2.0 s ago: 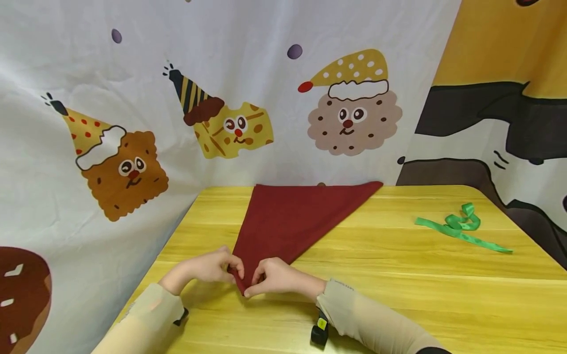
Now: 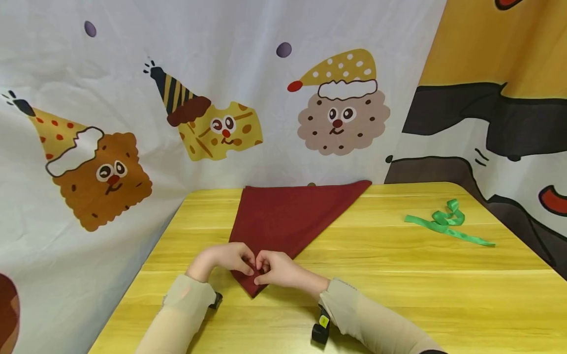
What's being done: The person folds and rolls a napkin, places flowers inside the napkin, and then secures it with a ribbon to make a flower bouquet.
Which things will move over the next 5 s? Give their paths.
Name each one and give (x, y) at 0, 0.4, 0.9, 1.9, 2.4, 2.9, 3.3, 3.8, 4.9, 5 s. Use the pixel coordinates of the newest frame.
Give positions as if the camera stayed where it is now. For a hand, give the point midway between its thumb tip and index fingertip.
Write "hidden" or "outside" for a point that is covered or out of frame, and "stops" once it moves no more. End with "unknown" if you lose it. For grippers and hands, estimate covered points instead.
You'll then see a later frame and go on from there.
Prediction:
left hand: (252, 276) (252, 276) (241, 264) (237, 273) (241, 270) (248, 260) (255, 256) (261, 253) (262, 243) (262, 244)
right hand: (258, 279) (258, 288) (260, 288) (253, 295) (261, 286) (268, 277) (274, 273) stops

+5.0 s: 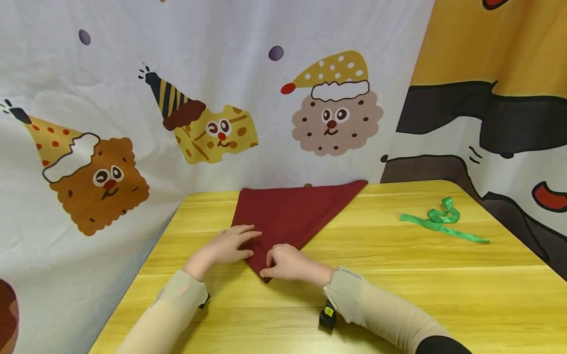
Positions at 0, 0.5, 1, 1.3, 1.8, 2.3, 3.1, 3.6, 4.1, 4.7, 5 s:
dark red cloth napkin: (278, 219) (278, 219) (278, 218) (279, 218) (279, 218) (280, 218) (280, 217) (285, 215) stops
left hand: (257, 245) (256, 265) (257, 266) (258, 261) (260, 254) (264, 249) (266, 246) (277, 243) (279, 241) stops
right hand: (267, 275) (264, 276) (267, 277) (271, 269) (275, 263) (279, 264) (281, 259) (290, 257) (285, 257) (289, 262) (282, 262)

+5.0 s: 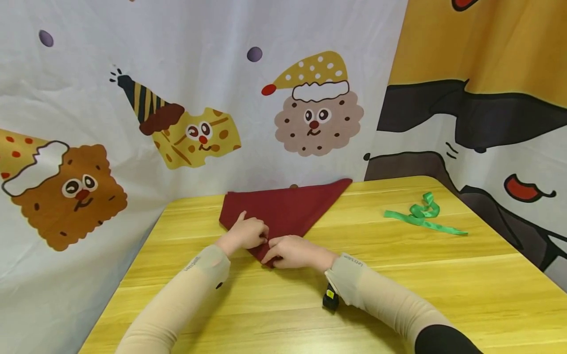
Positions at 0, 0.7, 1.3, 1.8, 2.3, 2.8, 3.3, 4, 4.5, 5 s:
dark red cloth napkin: (273, 214) (272, 215) (270, 215) (272, 215) (272, 212) (280, 212) (283, 212) stops
right hand: (269, 266) (277, 264) (277, 265) (273, 268) (277, 253) (283, 243) (287, 238) (286, 240) (284, 249) (286, 251)

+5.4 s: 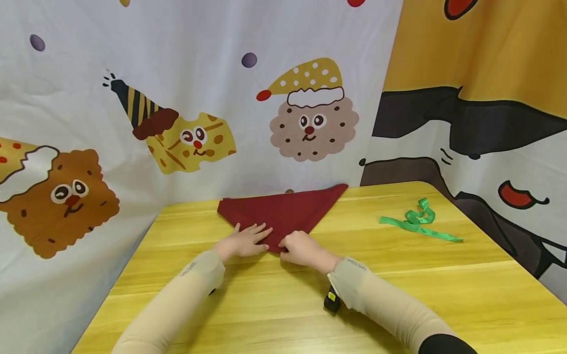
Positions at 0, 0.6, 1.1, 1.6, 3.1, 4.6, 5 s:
left hand: (272, 239) (272, 240) (275, 239) (278, 236) (280, 237) (287, 237) unknown
right hand: (283, 254) (287, 250) (290, 250) (292, 250) (292, 248) (297, 241) (296, 244)

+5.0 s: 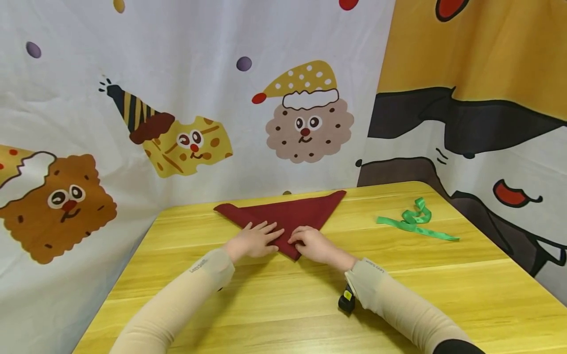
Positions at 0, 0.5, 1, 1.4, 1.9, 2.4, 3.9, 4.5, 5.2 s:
right hand: (293, 245) (291, 250) (291, 256) (299, 253) (305, 252) (306, 251) (307, 253) (308, 250) (309, 241)

